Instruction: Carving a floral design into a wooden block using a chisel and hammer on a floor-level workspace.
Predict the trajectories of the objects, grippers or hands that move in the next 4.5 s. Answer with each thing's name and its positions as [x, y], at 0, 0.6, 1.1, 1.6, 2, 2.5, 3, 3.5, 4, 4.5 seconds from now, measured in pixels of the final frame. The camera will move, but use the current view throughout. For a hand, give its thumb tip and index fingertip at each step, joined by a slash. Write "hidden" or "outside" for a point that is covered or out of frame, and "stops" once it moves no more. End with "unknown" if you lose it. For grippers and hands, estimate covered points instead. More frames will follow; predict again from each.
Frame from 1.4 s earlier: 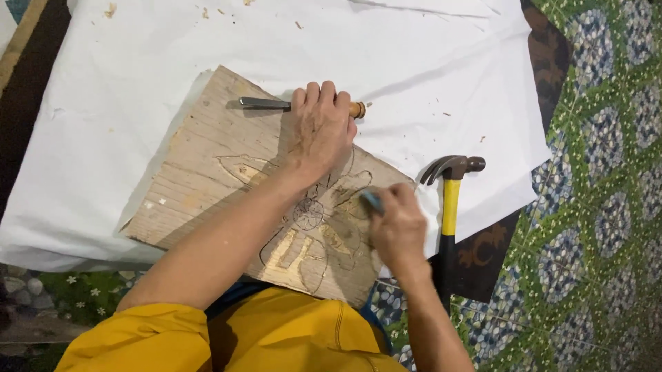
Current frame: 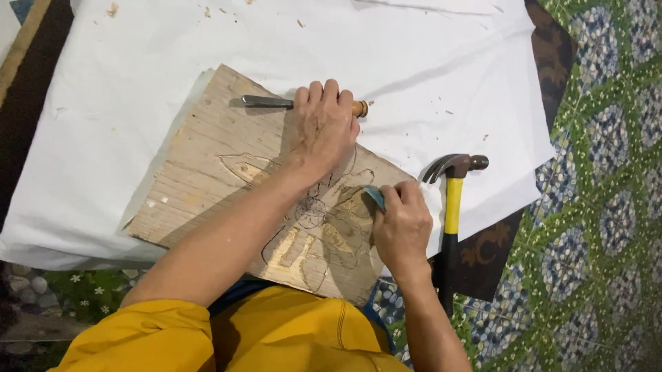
small blue sandpaper piece: [375, 197] [401, 190] [365, 194] [417, 203] [395, 193] [431, 228] [403, 231] [387, 266] [400, 228] [349, 254]
left hand: [351, 117]/[344, 108] [351, 113]/[343, 106] [351, 113]/[343, 105] [349, 104]/[344, 95] [346, 102]/[341, 94] [371, 167]/[378, 169] [353, 197]/[353, 208] [344, 196]/[353, 201] [359, 238]/[363, 233] [350, 227]/[350, 225]
right hand: [380, 201]/[380, 194] [401, 194]/[399, 187] [375, 198]/[368, 191] [415, 206]/[416, 194] [390, 196]/[390, 183] [428, 226]/[426, 219] [403, 228]/[399, 218] [385, 267]/[384, 253] [403, 226]/[399, 216] [365, 247]/[343, 244]

